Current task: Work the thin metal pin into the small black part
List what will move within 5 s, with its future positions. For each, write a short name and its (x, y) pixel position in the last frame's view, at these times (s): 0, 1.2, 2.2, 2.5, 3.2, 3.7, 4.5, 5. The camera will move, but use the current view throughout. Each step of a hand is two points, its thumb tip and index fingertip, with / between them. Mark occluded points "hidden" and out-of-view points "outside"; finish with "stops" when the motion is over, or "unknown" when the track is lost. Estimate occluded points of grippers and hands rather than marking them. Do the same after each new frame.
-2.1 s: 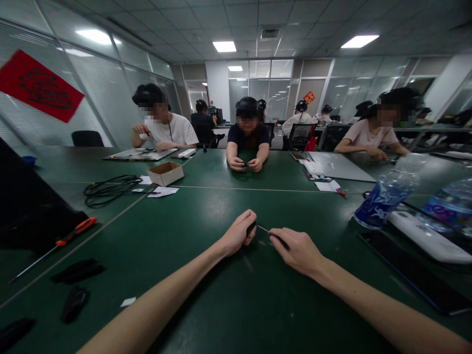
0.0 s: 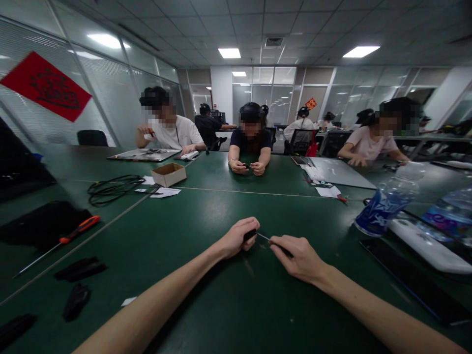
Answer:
small black-handled screwdriver with thin metal pin: (275, 244) (274, 242) (278, 235) (281, 232) (280, 235) stops
small black plastic housing: (250, 234) (249, 233) (252, 224) stops
left hand: (257, 222)/(258, 230) (256, 220)/(256, 228) (260, 223)/(262, 218) (264, 232)/(265, 222) (258, 223)/(261, 213) (259, 219)/(262, 219) (257, 218)/(257, 221) (257, 218)/(257, 222)
right hand: (275, 252)/(269, 246) (274, 247)/(267, 244) (277, 238)/(275, 236) (280, 237)/(277, 235) (279, 239)/(276, 238) (278, 239)/(276, 237) (277, 242)/(273, 238) (276, 242)/(273, 239)

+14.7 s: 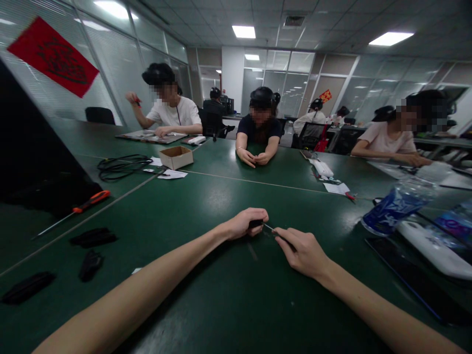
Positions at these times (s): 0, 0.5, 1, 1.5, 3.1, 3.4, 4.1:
small black-handled screwdriver with thin metal pin: (279, 235) (279, 237) (278, 242) (278, 242) (300, 219) (295, 237) (275, 307)
tiny black rectangular piece: hidden hidden hidden hidden (284, 228) (284, 228) (294, 228)
left hand: (267, 214)/(265, 223) (268, 216)/(264, 226) (269, 225)/(265, 232) (268, 226)/(264, 233) (257, 204)/(256, 208) (259, 219)/(260, 215) (293, 230)/(290, 228)
right hand: (280, 241)/(273, 231) (281, 243)/(273, 233) (281, 248)/(273, 238) (280, 248)/(273, 239) (297, 220)/(291, 220) unknown

